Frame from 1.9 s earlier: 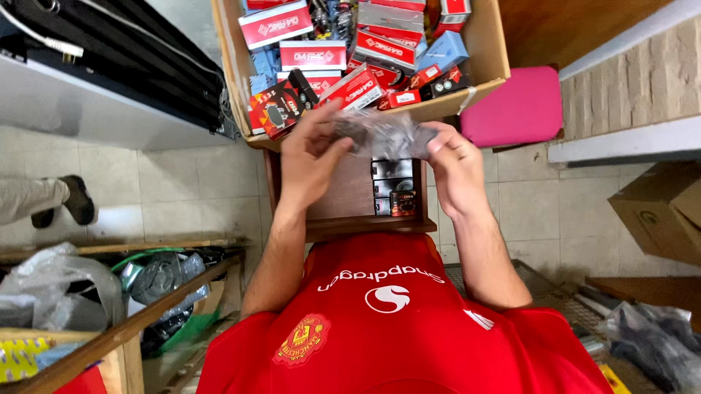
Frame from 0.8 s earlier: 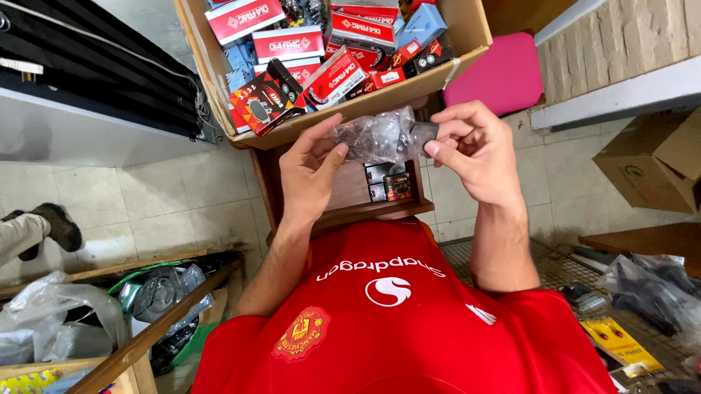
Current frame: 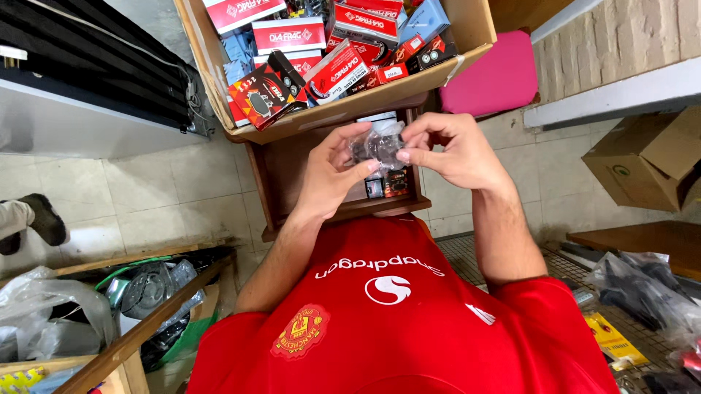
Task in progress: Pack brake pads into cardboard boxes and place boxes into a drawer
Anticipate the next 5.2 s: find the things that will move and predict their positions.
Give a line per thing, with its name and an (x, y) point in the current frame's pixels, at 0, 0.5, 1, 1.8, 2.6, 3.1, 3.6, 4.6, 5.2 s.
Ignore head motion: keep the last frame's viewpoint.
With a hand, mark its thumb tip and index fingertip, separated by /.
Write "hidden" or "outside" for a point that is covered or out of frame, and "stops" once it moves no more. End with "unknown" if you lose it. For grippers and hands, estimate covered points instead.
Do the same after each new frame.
dark brake pads in clear plastic bag: (380, 148) (385, 154) (408, 136) (379, 129) (347, 117) (344, 139) (371, 131) stops
left hand: (379, 164)/(367, 121) (383, 165)/(378, 133) (396, 167)/(399, 122) (381, 141)/(367, 124) (349, 125)/(351, 118) (343, 133)/(337, 133) (370, 154)/(359, 131) (369, 151)/(362, 131) (355, 145)/(353, 135)
right hand: (399, 155)/(400, 139) (400, 186)/(394, 146) (430, 136)/(437, 131) (395, 156)/(409, 129) (347, 136)/(357, 119) (346, 171)/(353, 129) (372, 144)/(390, 130) (378, 140)/(386, 134) (372, 141)/(391, 130)

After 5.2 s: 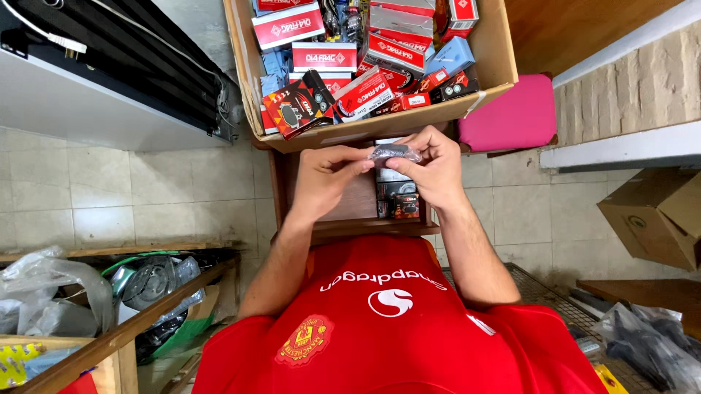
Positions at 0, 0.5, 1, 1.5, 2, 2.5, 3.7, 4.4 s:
dark brake pads in clear plastic bag: (393, 154) (398, 157) (394, 143) (392, 148) (391, 158) (390, 163) (363, 151) (360, 165)
small red and black brake pad box: (297, 106) (297, 106) (297, 106) (297, 106) (297, 106) (297, 106) (336, 156) (346, 165)
left hand: (373, 162)/(372, 153) (379, 159)/(375, 151) (381, 164)/(372, 130) (396, 160)/(377, 121) (399, 174)/(391, 137) (391, 180)/(383, 118) (372, 177)/(340, 110) (372, 191)/(351, 116)
right hand: (390, 161)/(409, 152) (398, 158)/(411, 153) (386, 150)/(410, 148) (380, 154)/(398, 153) (387, 177)/(403, 154) (388, 180)/(391, 142) (357, 175)/(376, 140) (349, 190)/(366, 166)

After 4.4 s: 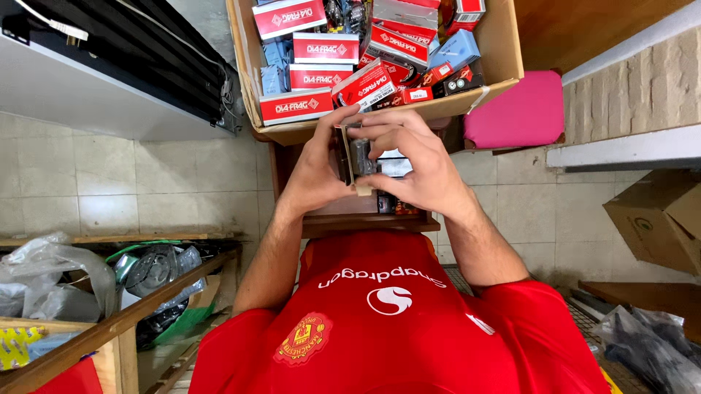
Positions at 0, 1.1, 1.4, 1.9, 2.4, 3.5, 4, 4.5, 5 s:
dark brake pads in clear plastic bag: (361, 156) (365, 179) hidden hidden hidden hidden hidden hidden hidden
small red and black brake pad box: (347, 156) (358, 175) (368, 175) (368, 193) (381, 234) (430, 175) (409, 167) (408, 167) (403, 163)
left hand: (374, 183)/(354, 106) (383, 205)/(369, 122) (387, 211)/(373, 134) (360, 188)/(388, 145) (371, 190)/(406, 208) (361, 158)/(379, 154) (373, 212)/(388, 202) (395, 231)/(395, 221) (409, 258)/(412, 248)
right hand: (349, 182)/(368, 157) (368, 171)/(368, 151) (378, 157)/(378, 144) (374, 185)/(376, 167) (404, 195)/(390, 193) (418, 198)/(437, 155) (410, 174)/(402, 157) (398, 183)/(399, 167) (394, 176)/(397, 161)

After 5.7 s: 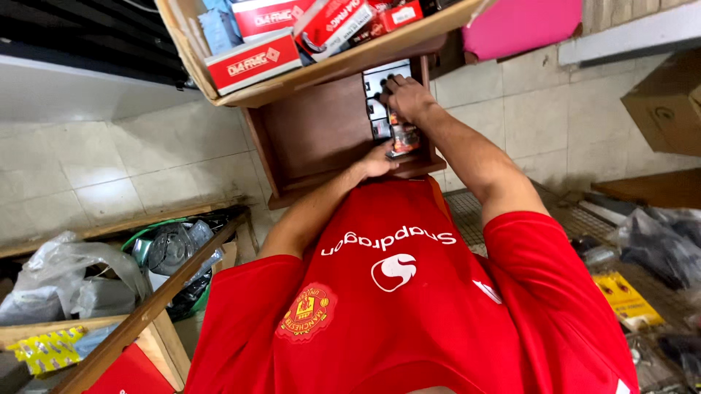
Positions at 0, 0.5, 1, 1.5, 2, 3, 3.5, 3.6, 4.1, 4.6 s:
small red and black brake pad box: (394, 104) (397, 96) (396, 100) (403, 122) stops
small red and black brake pad box: outside outside outside outside outside (423, 69) (408, 104) (412, 106) (401, 131) (402, 131)
left hand: (400, 165)/(396, 138) (388, 152)/(394, 127) (395, 156)/(404, 128) (392, 152)/(391, 133) (382, 157)/(378, 138) (394, 145)/(378, 84) (376, 140)/(364, 108) (368, 140)/(366, 113) (360, 153)/(381, 119) (335, 129)/(366, 107)
right hand: (397, 111)/(382, 99) (413, 103)/(379, 82) (389, 109)/(383, 101) (383, 165)/(367, 136) outside (440, 89)/(452, 59) (430, 118)/(446, 72) (431, 116)/(448, 68) (419, 128)/(426, 85) (425, 124)/(429, 86)

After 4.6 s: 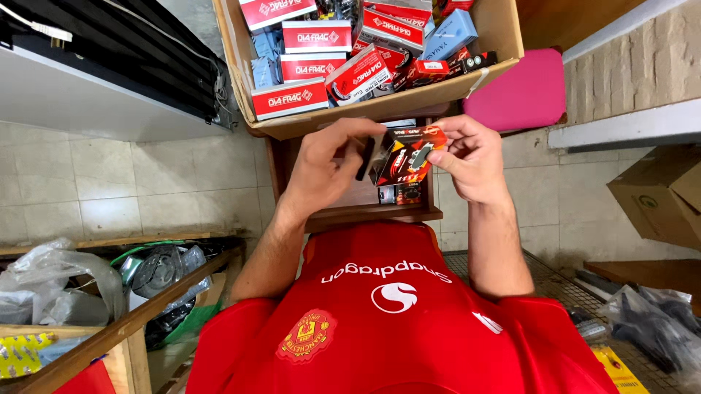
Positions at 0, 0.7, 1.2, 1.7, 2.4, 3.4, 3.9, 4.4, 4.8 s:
small red and black brake pad box: (407, 155) (387, 165) (374, 154) (370, 158) (362, 163) (384, 190) (375, 191) stops
dark brake pads in clear plastic bag: hidden hidden (372, 156) (371, 161) (396, 151) (415, 143) (396, 132) (393, 147) (373, 136)
left hand: (354, 143)/(382, 124) (364, 147)/(374, 142) (392, 166)/(381, 126) (383, 163)/(366, 145) (384, 176)/(371, 146) (398, 176)/(385, 158) (389, 155)/(384, 130) (380, 156)/(382, 137) (350, 138)/(364, 140)
right hand: (427, 156)/(432, 127) (410, 168)/(403, 145) (392, 171)/(405, 149) (391, 171)/(402, 149) (432, 135)/(417, 141) (445, 104)/(435, 108) (432, 116)/(425, 117) (395, 149)/(409, 148) (406, 116)/(431, 110)

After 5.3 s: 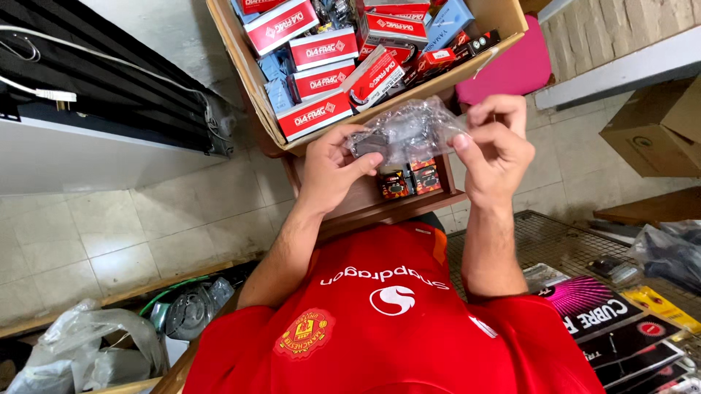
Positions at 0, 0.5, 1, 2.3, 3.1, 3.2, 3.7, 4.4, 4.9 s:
dark brake pads in clear plastic bag: (403, 134) (395, 160) (395, 150) (469, 121) (431, 146) (434, 150) (424, 158) (400, 191) (400, 194)
left hand: (380, 158)/(369, 132) (376, 168)/(374, 140) (367, 163)/(375, 158) (458, 124)/(459, 112) (419, 145)/(417, 144) (420, 151)/(418, 151) (422, 166)/(424, 164) (399, 194)/(394, 194) (398, 196)/(391, 194)
right hand: (452, 132)/(453, 134) (411, 183)/(406, 171) (436, 137)/(449, 116) (471, 114)/(467, 111) (426, 146)/(448, 144) (424, 153)/(436, 120) (427, 151)/(429, 159) (399, 197)/(409, 202) (402, 184)/(408, 171)

